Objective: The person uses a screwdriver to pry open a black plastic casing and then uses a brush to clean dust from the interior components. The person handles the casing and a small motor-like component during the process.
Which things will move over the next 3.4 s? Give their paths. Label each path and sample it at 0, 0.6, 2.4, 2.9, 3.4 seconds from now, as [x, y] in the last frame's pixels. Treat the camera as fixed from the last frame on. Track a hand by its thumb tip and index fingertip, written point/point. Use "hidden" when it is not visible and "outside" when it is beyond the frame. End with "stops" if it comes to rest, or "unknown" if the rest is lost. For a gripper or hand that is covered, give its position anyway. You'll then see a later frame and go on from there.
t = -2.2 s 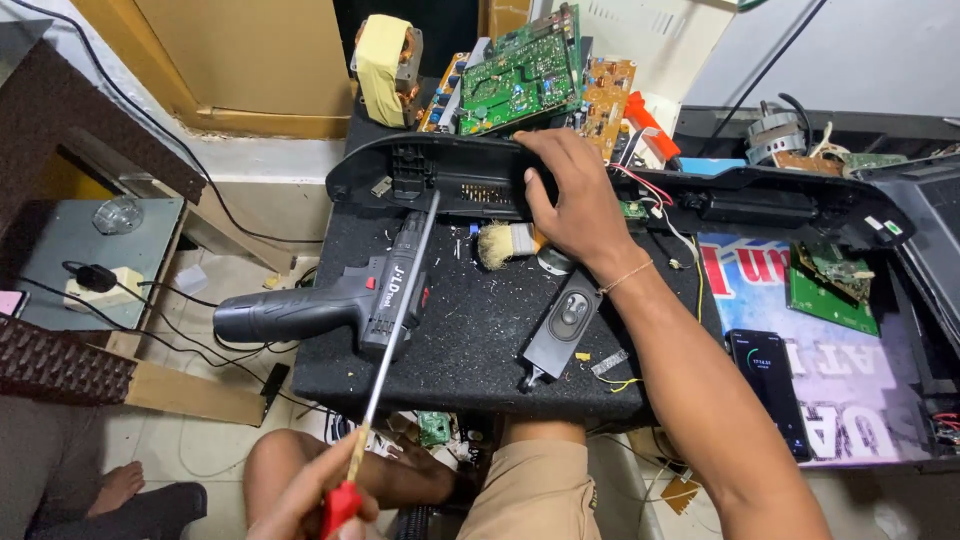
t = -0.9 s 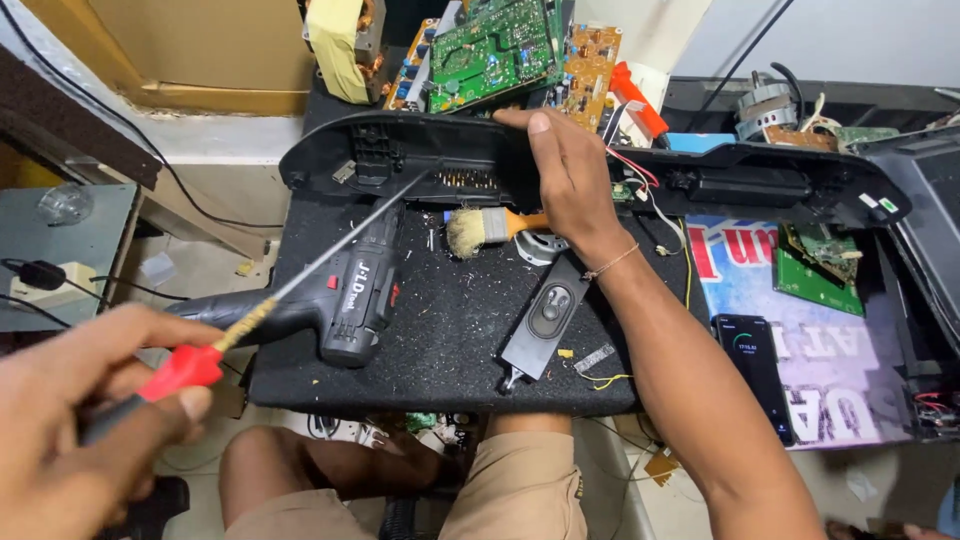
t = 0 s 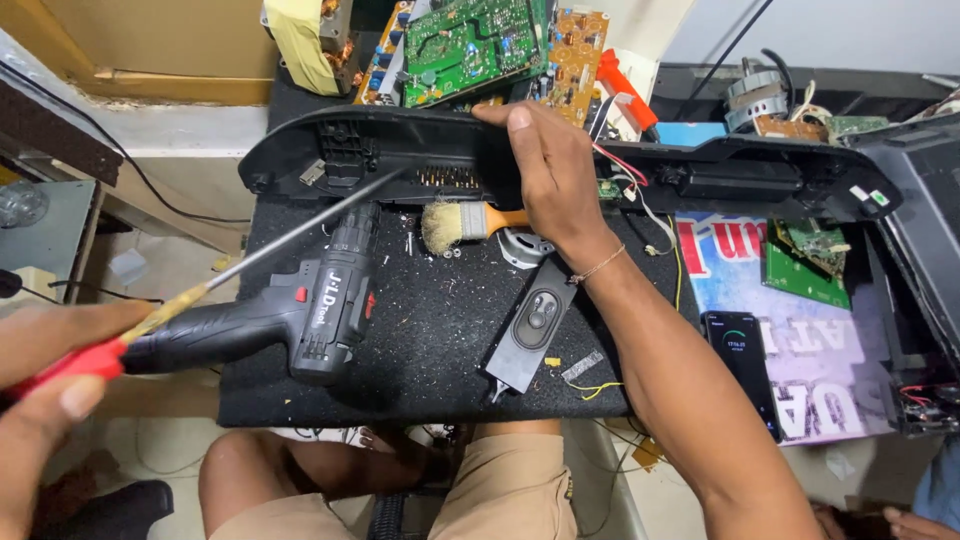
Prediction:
long screwdriver with red and black handle: [177, 306] [222, 268] [230, 451] [187, 446] [286, 408]
left hand: [96, 378]/[150, 312] [142, 346]/[185, 279] outside/[203, 474] [146, 493]/[175, 467] [214, 489]/[255, 421]
right hand: [519, 114]/[477, 112] [522, 115]/[481, 112] [487, 121]/[472, 105] [488, 128]/[477, 111] [489, 129]/[478, 110]

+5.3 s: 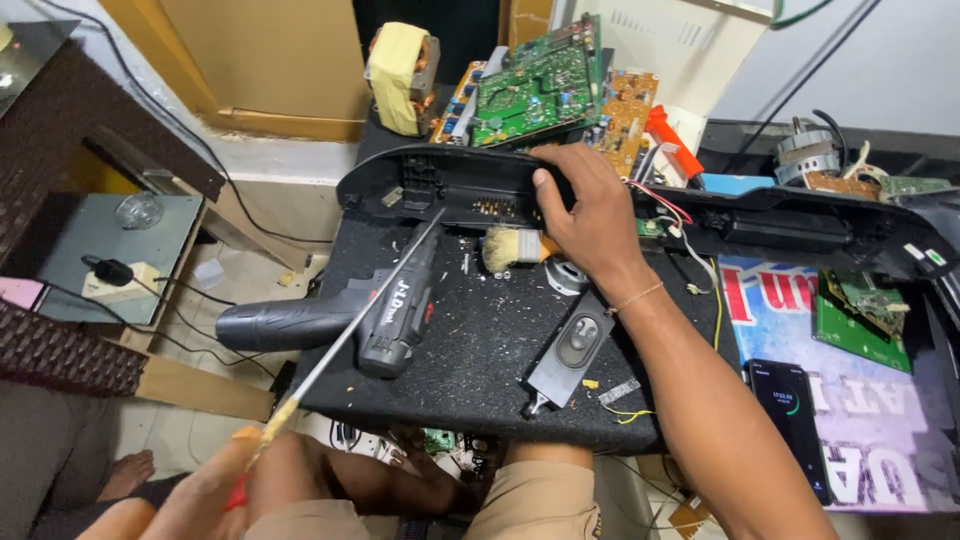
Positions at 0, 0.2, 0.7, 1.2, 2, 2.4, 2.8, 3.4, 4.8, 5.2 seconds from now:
long screwdriver with red and black handle: [283, 413] [247, 426] [228, 404] [248, 386] [280, 366] [317, 347] [300, 316] [334, 324] [245, 406] [206, 404]
left hand: [271, 458]/[293, 417] [167, 515]/[218, 462] [160, 480]/[189, 399] [194, 473]/[214, 384] [263, 530]/[267, 440] [349, 495]/[355, 452] [326, 486]/[342, 520] [383, 495]/outside outside outside

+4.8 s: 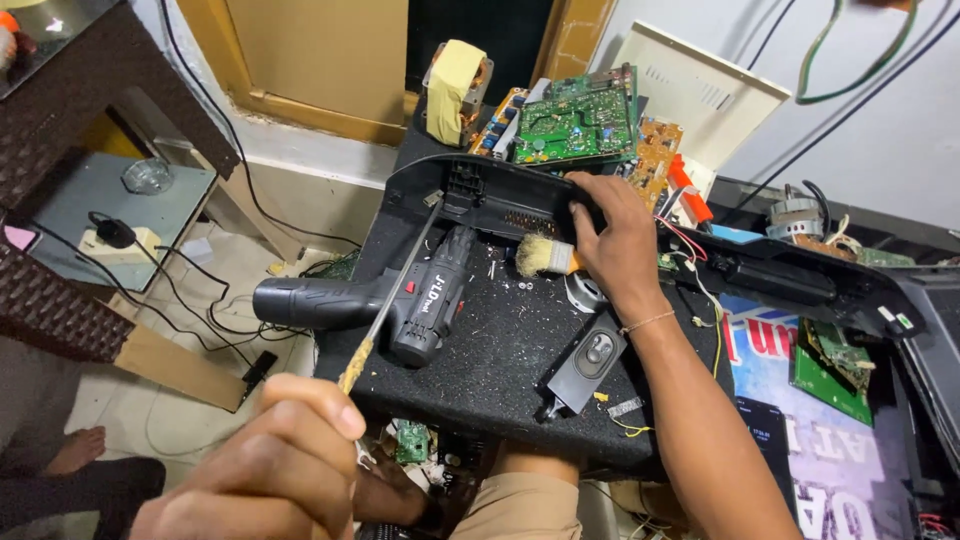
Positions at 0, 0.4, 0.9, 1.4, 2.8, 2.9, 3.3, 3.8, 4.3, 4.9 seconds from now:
long screwdriver with red and black handle: [360, 357] [347, 345] [425, 391] [492, 409] [487, 389] [465, 387] [414, 376] [399, 361] [383, 368] [346, 223]
left hand: [322, 537]/outside [295, 515]/[312, 519] [423, 503]/outside [553, 481]/[545, 531] [615, 518]/[566, 534] [582, 525]/[544, 537] [451, 518]/[428, 536] [399, 502]/[394, 531] [365, 511]/outside [253, 177]/[261, 310]

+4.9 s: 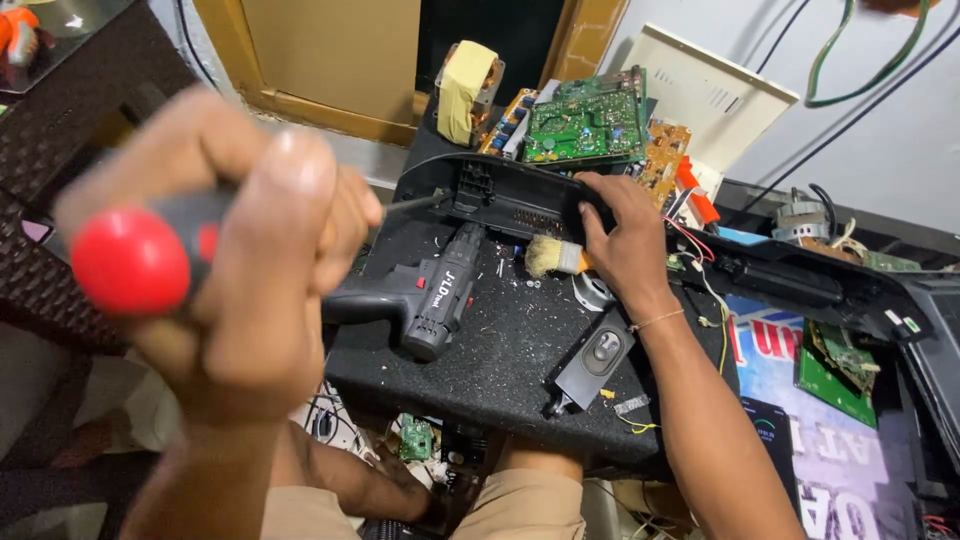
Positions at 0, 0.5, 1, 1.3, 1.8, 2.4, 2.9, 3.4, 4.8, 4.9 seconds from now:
long screwdriver with red and black handle: [375, 212] [317, 143] [273, 162] [250, 170] [212, 146] [258, 157] [263, 210] [237, 211] [297, 220] [306, 218]
left hand: [291, 165]/[294, 293] [179, 27]/[179, 79] [43, 82]/[43, 125] [52, 127]/[36, 163] [53, 114]/[16, 146] [64, 63]/[77, 97] [54, 155]/[69, 209] outside/[24, 212] [180, 166]/[235, 236] [170, 151]/[230, 223]

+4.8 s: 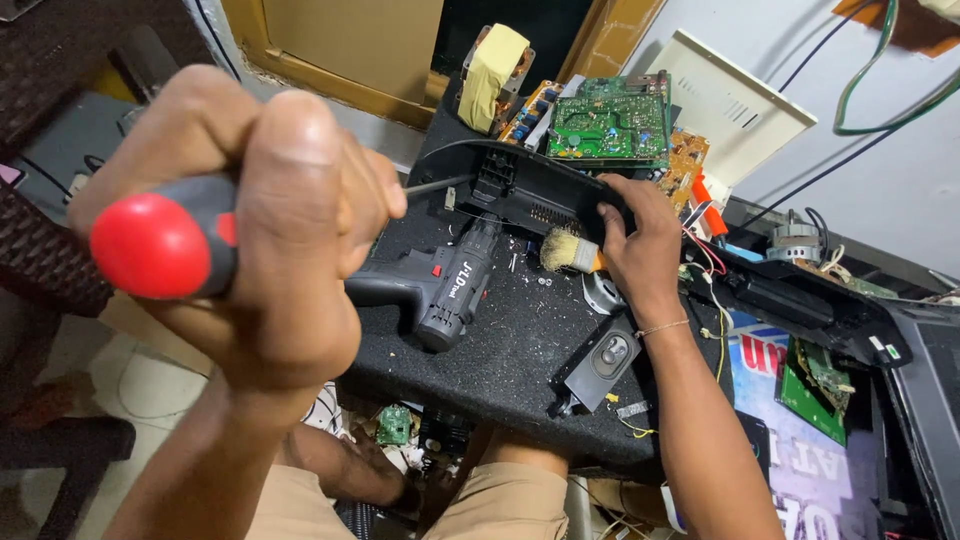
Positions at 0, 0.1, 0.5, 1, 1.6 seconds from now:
long screwdriver with red and black handle: [408, 192] [415, 191] [381, 221] [270, 269] [320, 261]
left hand: [307, 117]/[329, 203] [298, 99]/[324, 188] [234, 349]/[272, 349] [219, 344]/[333, 284] [341, 375]/[362, 349]

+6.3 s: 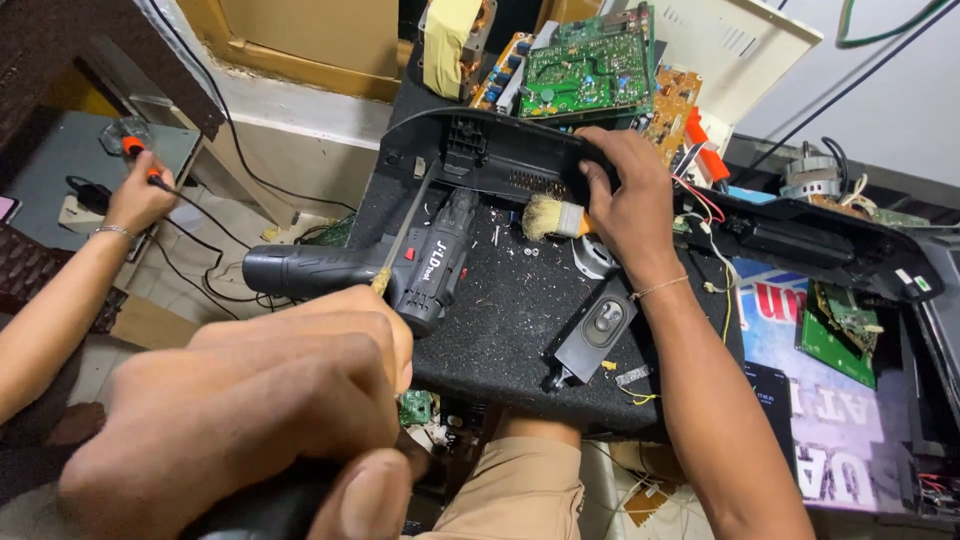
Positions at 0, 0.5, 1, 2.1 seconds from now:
long screwdriver with red and black handle: hidden hidden [334, 265] [226, 284]

